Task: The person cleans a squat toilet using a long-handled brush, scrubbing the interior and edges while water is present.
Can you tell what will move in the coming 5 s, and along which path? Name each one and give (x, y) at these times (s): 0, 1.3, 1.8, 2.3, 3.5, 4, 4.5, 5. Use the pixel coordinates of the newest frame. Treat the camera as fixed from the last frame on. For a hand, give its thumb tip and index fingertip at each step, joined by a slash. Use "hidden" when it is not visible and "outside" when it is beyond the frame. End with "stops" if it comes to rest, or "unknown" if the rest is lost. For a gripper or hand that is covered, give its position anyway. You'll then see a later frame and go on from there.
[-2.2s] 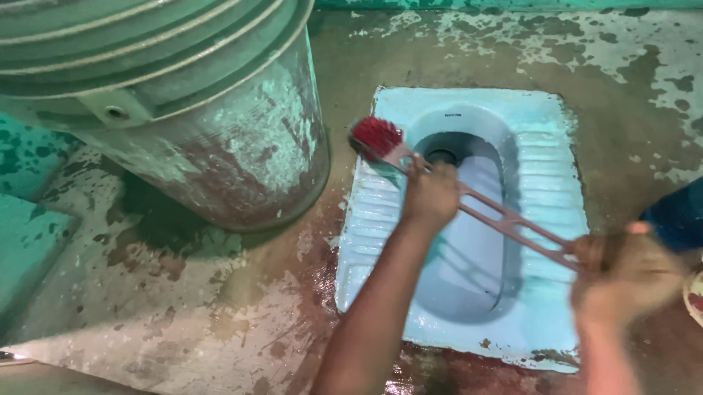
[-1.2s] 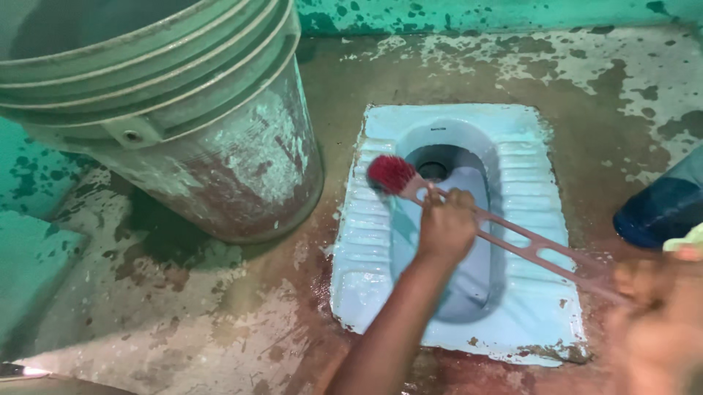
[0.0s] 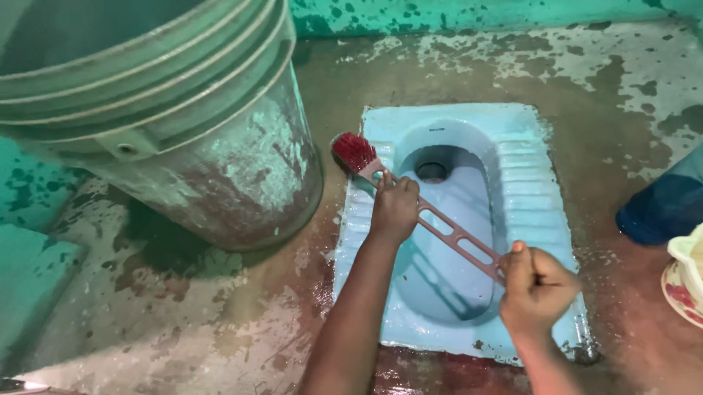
long-handled toilet brush with red bristles: (428, 213) (427, 214) (400, 156) (436, 157) (516, 172) (484, 163) (466, 170) (482, 171)
left hand: (424, 203)/(414, 194) (421, 198)/(420, 197) (427, 223)/(417, 180) (438, 244)/(428, 202) (438, 240)/(425, 211) (447, 226)/(429, 219) (516, 254)/(489, 221) (508, 246)/(476, 227)
right hand: (531, 249)/(517, 273) (476, 281)/(473, 236) (447, 218)/(446, 185) (491, 221)/(481, 186) (523, 251)/(538, 218) (498, 237)/(507, 207) (482, 266)/(486, 230) (496, 257)/(506, 223)

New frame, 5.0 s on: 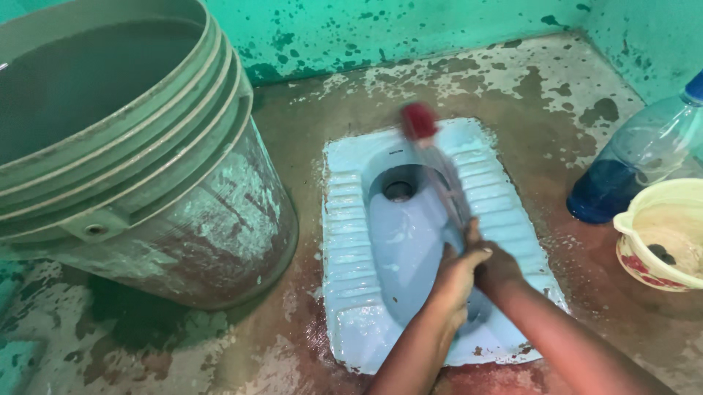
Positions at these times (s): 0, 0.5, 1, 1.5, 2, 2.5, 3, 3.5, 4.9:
long-handled toilet brush with red bristles: (445, 182) (391, 211) (408, 173) (385, 185) (389, 190) (400, 206) (409, 196) (417, 198) (477, 193)
left hand: (485, 250)/(452, 236) (469, 243)/(436, 235) (459, 242)/(443, 239) (454, 241)/(444, 243) (441, 238)/(423, 231) (440, 238)/(432, 242) (440, 242)/(436, 245) (450, 241)/(452, 247) (519, 298)/(490, 256)
right hand: (475, 260)/(477, 226) (456, 265)/(453, 233) (442, 242)/(445, 204) (452, 230)/(447, 191) (437, 240)/(435, 209) (454, 262)/(451, 239) (466, 257)/(461, 222) (454, 282)/(458, 254) (483, 238)/(481, 221)

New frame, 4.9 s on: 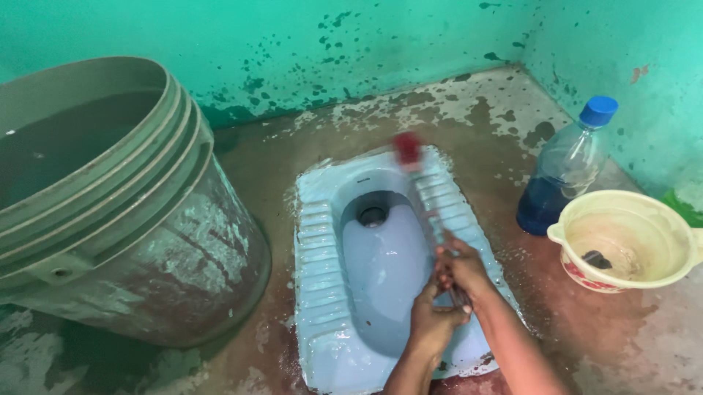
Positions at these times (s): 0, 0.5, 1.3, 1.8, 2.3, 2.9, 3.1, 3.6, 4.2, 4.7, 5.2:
long-handled toilet brush with red bristles: (429, 214) (458, 206) (455, 202) (442, 207) (402, 226) (413, 216) (425, 212) (385, 222) (350, 235) (380, 213) (409, 218)
left hand: (468, 309)/(443, 272) (458, 283)/(444, 271) (425, 274)/(411, 271) (418, 269)/(410, 270) (416, 272)/(417, 277) (405, 271)/(411, 269) (403, 271)/(410, 271) (393, 266)/(400, 269) (372, 265)/(379, 264) (365, 265)/(370, 263) (361, 264)/(362, 267)
right hand: (437, 255)/(436, 240) (462, 248)/(463, 235) (455, 233)/(452, 230) (440, 244)/(442, 226) (424, 260)/(423, 242) (437, 245)/(436, 236) (430, 246)/(430, 239) (404, 259)/(399, 241) (389, 258)/(379, 236) (398, 247)/(396, 229) (420, 258)/(418, 238)

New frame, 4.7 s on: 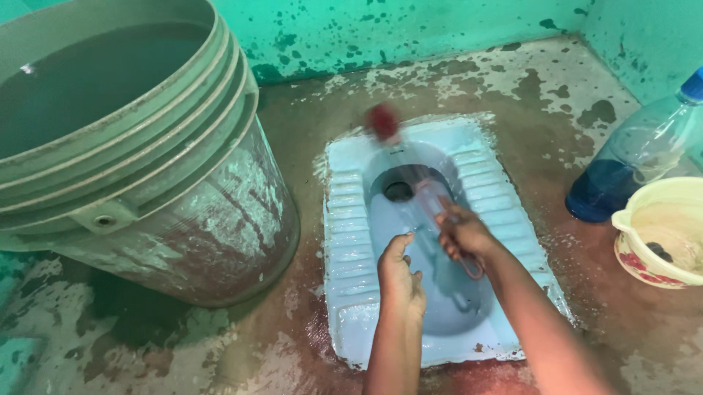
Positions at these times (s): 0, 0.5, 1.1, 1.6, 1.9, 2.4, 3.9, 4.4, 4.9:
long-handled toilet brush with red bristles: (422, 184) (454, 192) (468, 198) (466, 188) (411, 199) (410, 188) (528, 272) (578, 254) (612, 208)
left hand: (407, 237)/(407, 236) (402, 236)/(398, 239) (399, 236)/(394, 241) (397, 237)/(393, 240) (394, 237)/(395, 238) (390, 238)/(388, 240) (545, 288)/(550, 254) (564, 263)/(567, 229) (614, 218)/(611, 188)
right hand: (439, 222)/(436, 202) (464, 234)/(460, 214) (473, 242)/(471, 230) (464, 229)/(464, 211) (437, 232)/(435, 221) (425, 219)/(422, 210) (586, 253)/(541, 281) (666, 290)/(670, 308) outside

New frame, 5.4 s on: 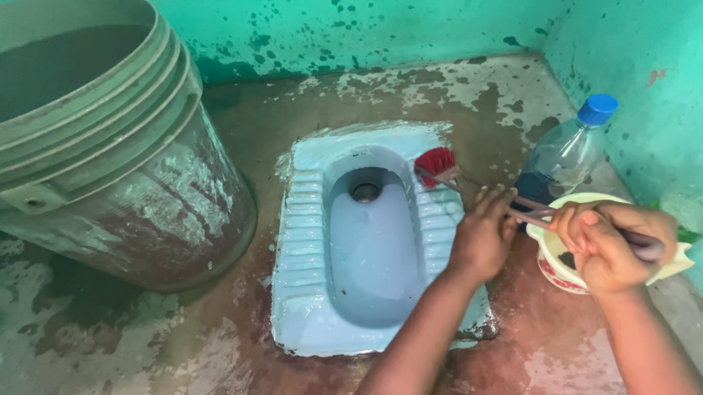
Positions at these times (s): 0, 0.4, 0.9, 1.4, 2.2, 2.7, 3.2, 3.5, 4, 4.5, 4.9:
long-handled toilet brush with red bristles: (518, 207) (504, 216) (500, 209) (485, 211) (481, 216) (441, 250) (383, 264) (402, 269) (391, 252) (400, 248) (397, 230)
left hand: (511, 223)/(511, 191) (502, 236)/(505, 198) (492, 225)/(498, 191) (476, 225)/(480, 200) (472, 225)/(468, 203) (439, 262)/(434, 240) (391, 270)/(395, 271) (404, 301)/(396, 267) (401, 266)/(389, 247) (410, 266)/(402, 236) (412, 242)/(409, 228)
right hand: (594, 215)/(596, 253) (558, 245)/(555, 262) (549, 243)/(541, 249) (524, 248)/(522, 268) (542, 256)/(542, 258) (472, 272)/(488, 288) (406, 319)/(400, 301) (511, 223)/(509, 231) (501, 225)/(500, 235) (487, 225)/(485, 234) (484, 223)/(483, 232)

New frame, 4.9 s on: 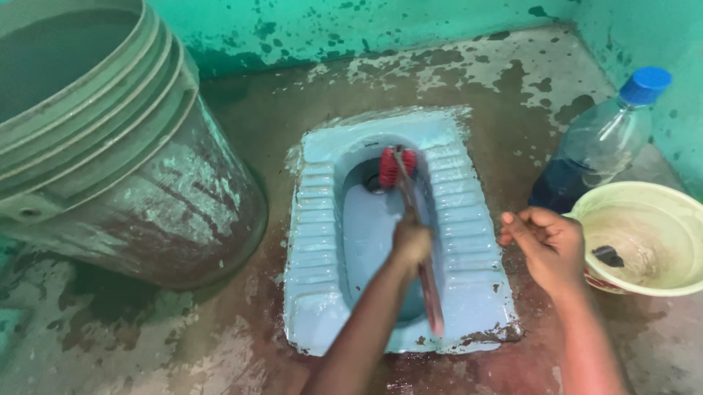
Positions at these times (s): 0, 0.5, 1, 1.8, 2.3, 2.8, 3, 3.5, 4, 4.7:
long-handled toilet brush with red bristles: (414, 228) (404, 239) (410, 229) (424, 256) (422, 231) (366, 250) (366, 233) (362, 262) (370, 261) (370, 259)
left hand: (430, 240)/(427, 225) (421, 248)/(407, 223) (424, 232)/(420, 215) (415, 253)/(428, 242) (365, 237)/(360, 224) (302, 227)/(305, 215) (295, 227)/(300, 215) (284, 226)/(290, 213) stops
right hand: (508, 220)/(507, 229) (524, 212)/(520, 221) (502, 225)/(501, 236) (429, 268)/(436, 271) (423, 267)/(426, 239) (371, 277)/(375, 241) (368, 269)/(374, 238) (364, 298)/(369, 258) (373, 288)/(377, 251) (372, 285)/(374, 250)

